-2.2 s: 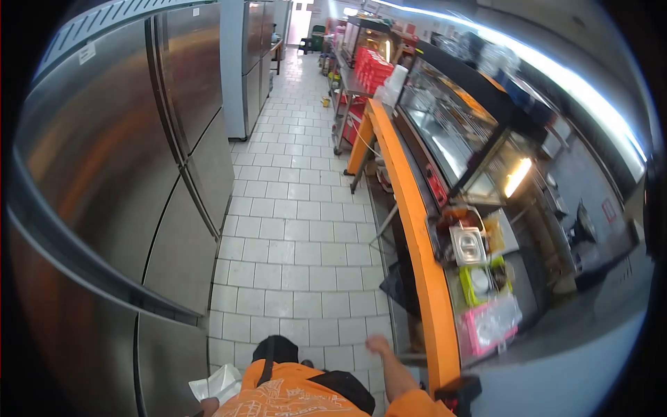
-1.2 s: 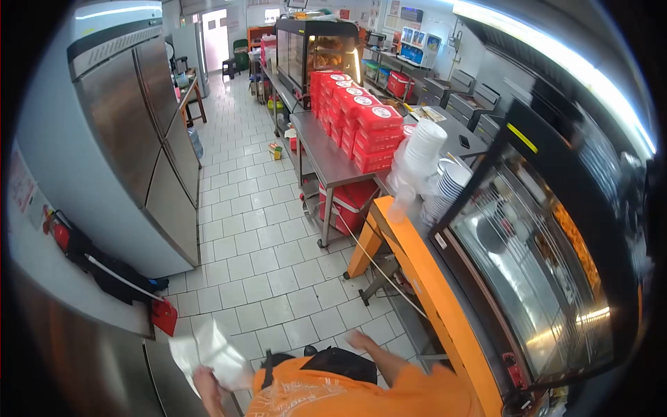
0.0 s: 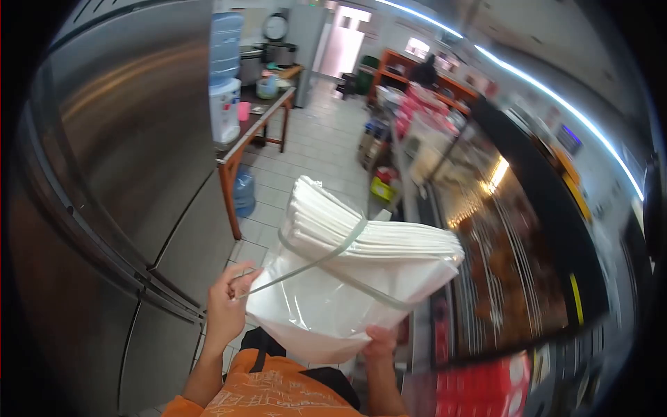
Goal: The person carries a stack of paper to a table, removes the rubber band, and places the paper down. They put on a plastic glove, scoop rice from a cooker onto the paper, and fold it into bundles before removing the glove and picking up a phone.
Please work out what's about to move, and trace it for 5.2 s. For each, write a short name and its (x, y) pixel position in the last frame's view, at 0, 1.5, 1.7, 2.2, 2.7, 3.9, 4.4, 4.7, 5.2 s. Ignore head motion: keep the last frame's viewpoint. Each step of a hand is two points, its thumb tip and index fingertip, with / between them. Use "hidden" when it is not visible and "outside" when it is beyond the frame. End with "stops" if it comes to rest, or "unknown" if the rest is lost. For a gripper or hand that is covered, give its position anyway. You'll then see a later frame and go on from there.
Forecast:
stack of wrapped white paper packs: (349, 276) (356, 75) (354, 68) (341, 54) (332, 50) (336, 49) (334, 52) (316, 52) (300, 57)
grey-green binding band: (323, 261) (357, 73) (355, 67) (343, 54) (332, 49) (328, 51) (313, 84) (308, 78) (301, 69)
left hand: (242, 274)/(244, 267) (321, 76)/(322, 76) (343, 59)/(342, 56) (340, 56)/(338, 55) (327, 52)/(326, 51) (329, 52)/(329, 50) (316, 84)/(315, 84) (310, 72)/(305, 72) (303, 61)/(300, 65)
right hand: (369, 329)/(381, 294) (368, 72)/(370, 74) (363, 65)/(365, 67) (344, 52)/(344, 50) (335, 47)/(333, 44) (337, 48)/(334, 47) (331, 49)/(328, 49) (316, 49)/(312, 49) (305, 51)/(300, 50)

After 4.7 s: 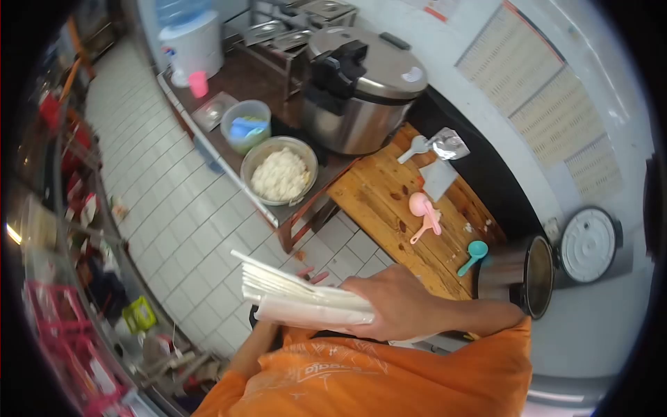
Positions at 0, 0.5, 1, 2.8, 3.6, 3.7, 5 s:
stack of wrapped white paper packs: (302, 297) (389, 260) (443, 334) outside outside outside hidden
grey-green binding band: (264, 260) (302, 238) hidden hidden hidden hidden hidden
left hand: (281, 272)/(310, 268) (349, 265)/(353, 260) (431, 292)/(435, 297) outside outside outside outside
right hand: (357, 327)/(351, 295) (417, 286)/(437, 268) (454, 358)/(466, 348) outside outside outside outside

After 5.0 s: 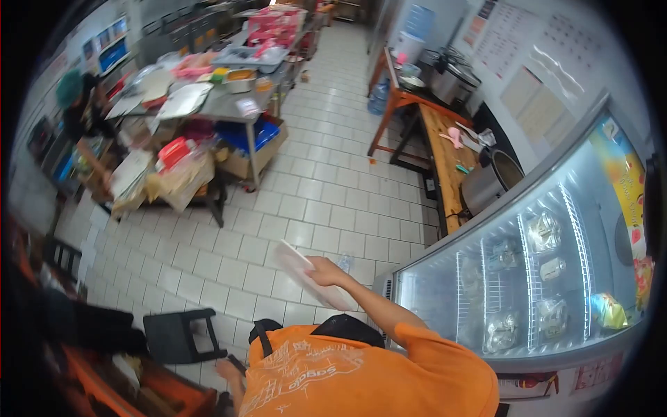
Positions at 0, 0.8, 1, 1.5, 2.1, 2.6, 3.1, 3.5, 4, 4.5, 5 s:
grey-green binding band: hidden (376, 102) (391, 84) (414, 58) (436, 61) (437, 64) (433, 61) hidden hidden hidden hidden
thin stack of white paper: (311, 276) (420, 121) (431, 105) (429, 71) (447, 70) (450, 72) (438, 68) (432, 76) (416, 76) (398, 75) (401, 82)
pink scoop and peach rice paddle: (452, 137) (452, 137) (452, 137) (452, 137) (452, 137) (452, 137) (452, 137) (460, 134) (442, 112) (410, 77) (410, 80)
left hand: (225, 361)/(217, 361) (398, 113)/(396, 119) (396, 90)/(389, 96) (425, 65)/(427, 70) (437, 66)/(442, 67) (440, 65)/(434, 63) (429, 52)/(425, 51) (425, 61)/(419, 59) (409, 66)/(406, 68) (392, 69)/(389, 69) (400, 79)/(397, 77)
right hand: (306, 272)/(301, 261) (435, 126)/(437, 127) (461, 113)/(461, 116) (439, 78)/(434, 73) (452, 74)/(452, 72) (453, 75)/(450, 69) (457, 85)/(454, 85) (457, 135)/(460, 137) (442, 111)/(446, 109) (418, 78)/(422, 74) (468, 142)/(471, 145)

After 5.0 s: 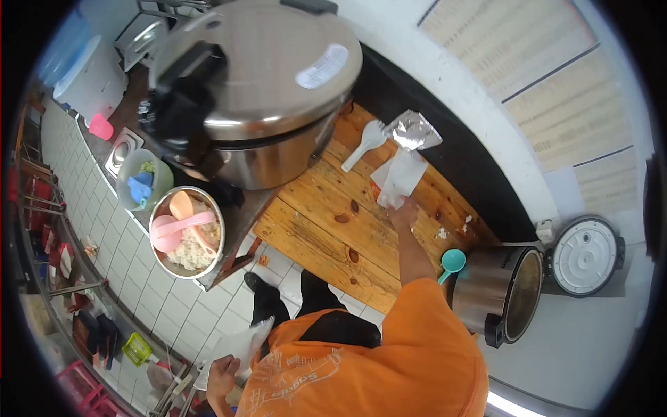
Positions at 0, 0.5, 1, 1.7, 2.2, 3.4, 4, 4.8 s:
grey-green binding band: hidden hidden hidden outside outside hidden (220, 404) hidden
thin stack of white paper: (238, 349) (291, 306) (284, 307) outside (269, 263) (266, 322) (299, 255) (308, 269)
clear plastic wrapper: hidden hidden hidden (250, 411) (239, 283) (243, 343) (292, 268) (298, 279)
loose white paper sheet: (399, 178) (456, 207) stops
white rice paddle: (368, 141) (368, 141) (355, 113) hidden hidden hidden hidden (357, 95)
left hand: (236, 361)/(235, 372) (283, 335)/(278, 348) (270, 343)/(264, 345) outside outside (224, 334)/(234, 327) (173, 339)/(142, 310) (178, 270)/(197, 255)
right hand: (401, 200)/(407, 197) (432, 207)/(436, 203) (351, 150)/(366, 137) (276, 402)/(244, 395) (317, 317)/(320, 241) (291, 346)/(281, 335) (413, 274)/(374, 234) (402, 279)/(390, 244)

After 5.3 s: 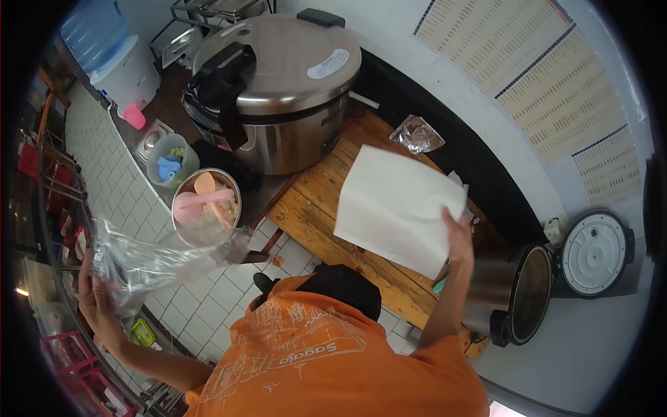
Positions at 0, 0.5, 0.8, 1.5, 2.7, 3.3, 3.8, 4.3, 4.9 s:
thin stack of white paper: (398, 211) (387, 220) (386, 226) (362, 221) (366, 230) stops
clear plastic wrapper: (162, 266) (219, 276) (219, 279) (230, 268) (444, 214) (470, 204) (477, 219) stops
left hand: (90, 274)/(89, 256) (177, 259)/(182, 249) (181, 261)/(187, 250) (194, 253)/(199, 245) (415, 230)/(407, 210) (349, 229)/(338, 209) (277, 380)/(281, 381) (246, 362)/(246, 363) (126, 151)/(118, 149)
right hand: (446, 208)/(442, 201) (385, 250)/(389, 244) (395, 238)/(400, 238) (347, 254)/(353, 240) (438, 223)/(445, 218) (466, 211)/(482, 200) (368, 257)/(373, 236) (331, 327)/(333, 313) (324, 307)/(325, 302)

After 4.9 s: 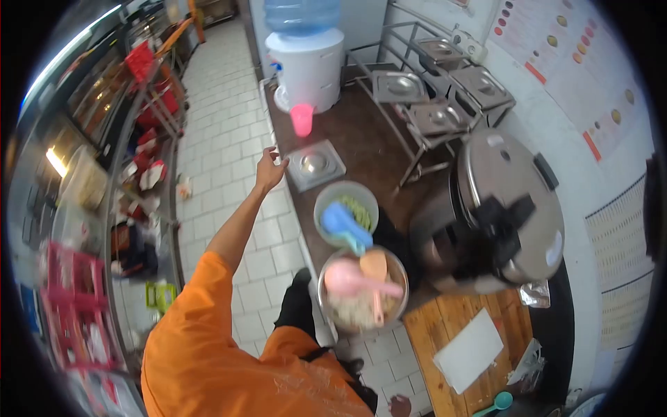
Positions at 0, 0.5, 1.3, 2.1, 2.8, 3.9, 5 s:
pink plastic cup: (301, 119) (301, 116) (330, 114) (421, 17) (414, 4) (335, 21) (308, 132)
large steel rice cooker lid: (511, 203) (511, 203) (592, 155) (579, 133) stops
left hand: (289, 158)/(276, 147) (311, 122)/(302, 109) (339, 125)/(341, 98) (382, 7)/outside outside (333, 22)/(348, 12) (263, 301)/(260, 292)
right hand: (390, 397)/(392, 393) (377, 383)/(377, 380) unknown

